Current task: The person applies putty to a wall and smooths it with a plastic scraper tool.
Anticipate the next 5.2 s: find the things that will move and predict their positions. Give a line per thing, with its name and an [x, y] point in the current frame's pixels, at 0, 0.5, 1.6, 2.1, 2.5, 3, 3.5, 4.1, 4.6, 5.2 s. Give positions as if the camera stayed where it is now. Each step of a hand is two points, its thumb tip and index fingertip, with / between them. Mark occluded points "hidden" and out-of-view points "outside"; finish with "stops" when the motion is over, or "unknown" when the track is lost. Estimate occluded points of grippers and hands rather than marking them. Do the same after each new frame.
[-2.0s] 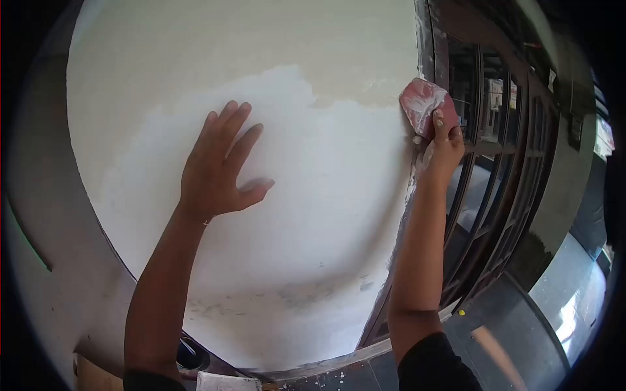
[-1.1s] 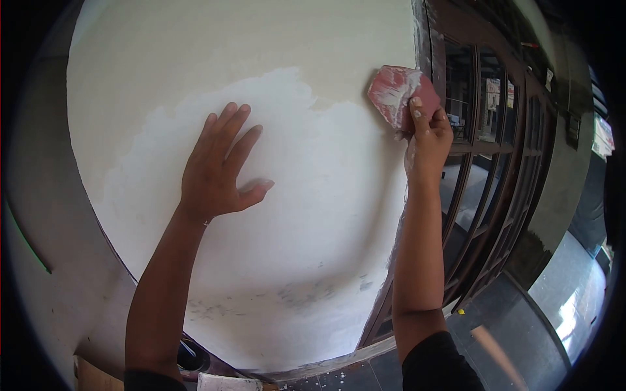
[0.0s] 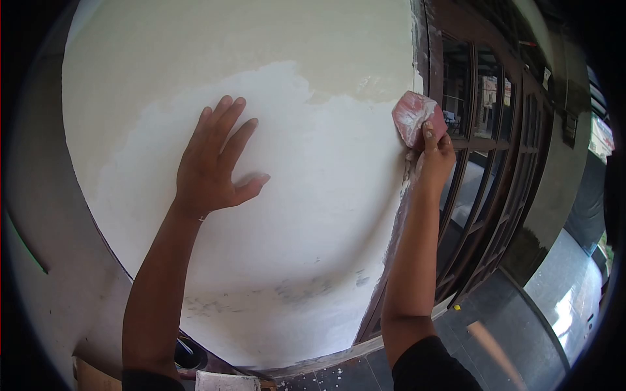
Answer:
red plastic putty scraper: [419, 119] [416, 125] [283, 310] outside outside outside outside outside outside outside
right hand: [427, 123]/[426, 123] [425, 128]/[423, 128] [295, 310]/[295, 302] outside outside outside outside outside outside outside

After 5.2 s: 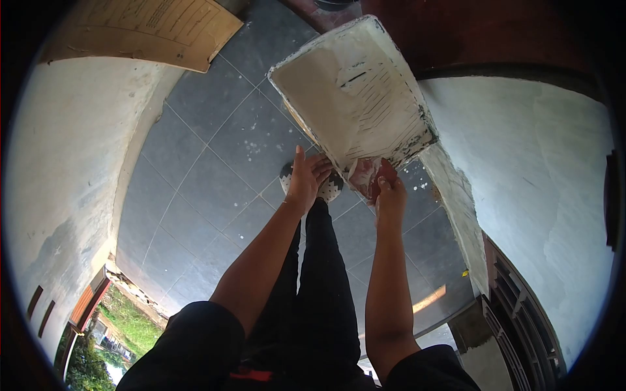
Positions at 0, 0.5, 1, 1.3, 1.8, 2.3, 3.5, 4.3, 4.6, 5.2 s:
red plastic putty scraper: [372, 178] [369, 160] [356, 151] [349, 153] [349, 153] [355, 156] hidden hidden hidden hidden
right hand: [379, 178]/[378, 176] [374, 162]/[376, 158] [366, 157]/[371, 149] [359, 155]/[362, 147] [362, 154]/[365, 147] [365, 153]/[364, 146] unknown

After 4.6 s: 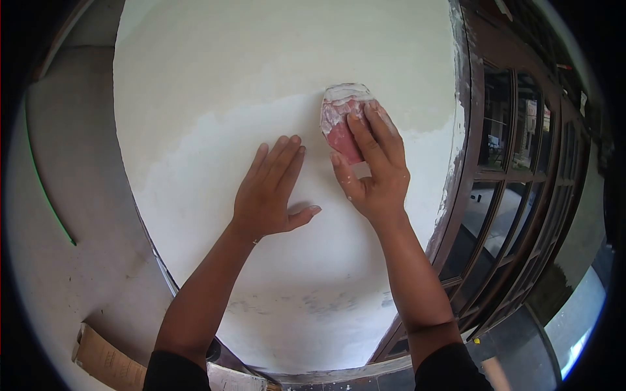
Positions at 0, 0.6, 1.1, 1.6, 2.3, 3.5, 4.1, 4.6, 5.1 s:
red plastic putty scraper: [349, 121] [351, 144] [346, 149] [348, 132] [349, 142] [342, 111] [359, 153] [353, 137] [358, 153]
left hand: [313, 203]/[299, 150] [302, 197]/[287, 145] stops
right hand: [336, 152]/[353, 114] [329, 174]/[344, 143] [322, 182]/[338, 149] [326, 167]/[342, 132] [327, 174]/[342, 140] [322, 152]/[337, 112] [337, 186]/[354, 150] [332, 172]/[346, 134] [334, 186]/[350, 150]

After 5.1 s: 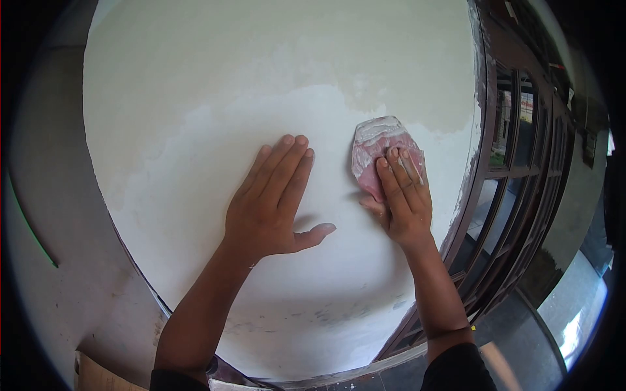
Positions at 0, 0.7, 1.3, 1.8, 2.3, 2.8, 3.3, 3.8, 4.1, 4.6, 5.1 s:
red plastic putty scraper: [385, 156] [388, 132] [437, 139] [431, 143] [383, 131] [426, 173] [415, 142] [410, 129] [421, 145] [409, 128] [426, 138]
right hand: [356, 194]/[378, 152] [355, 182]/[380, 137] [457, 150]/[454, 142] [449, 141]/[449, 140] [391, 167]/[386, 139] [441, 201]/[447, 178] [428, 145]/[432, 142] [427, 138]/[432, 139] [435, 148]/[438, 149] [426, 138]/[432, 139] [438, 144]/[445, 147]

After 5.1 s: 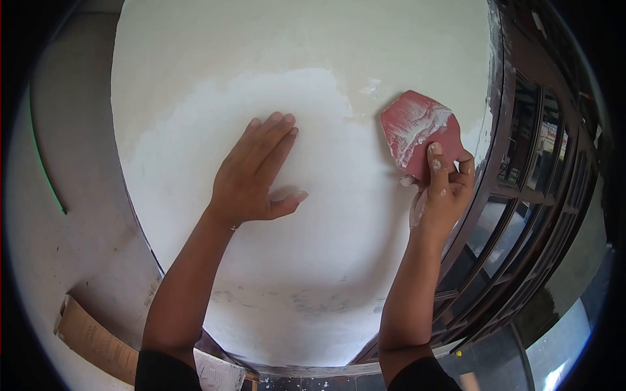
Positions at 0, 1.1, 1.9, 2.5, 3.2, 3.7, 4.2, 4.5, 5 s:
red plastic putty scraper: [421, 132] [399, 119] [402, 122] [416, 132] [419, 143] [382, 111] [364, 201] [402, 116] [416, 133]
right hand: [433, 140]/[442, 145] [417, 129]/[426, 134] [421, 131]/[427, 135] [435, 136]/[437, 140] [434, 144]/[439, 148] [379, 147]/[372, 108] [371, 229]/[366, 197] [418, 118]/[418, 119] [434, 137]/[431, 139]

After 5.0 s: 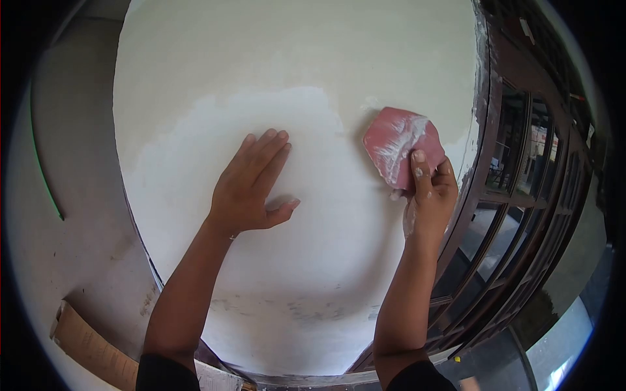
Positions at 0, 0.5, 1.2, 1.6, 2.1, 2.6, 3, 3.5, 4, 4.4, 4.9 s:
red plastic putty scraper: [403, 146] [410, 134] [329, 284] [236, 357] outside outside outside outside outside outside outside
left hand: [288, 193]/[286, 146] [291, 192]/[286, 147] [255, 327]/[224, 284] outside/[171, 381] outside outside outside stops
right hand: [420, 149]/[418, 151] [426, 138]/[423, 137] [338, 294]/[337, 285] [243, 362]/[243, 352] outside/[218, 390] outside outside outside outside stops

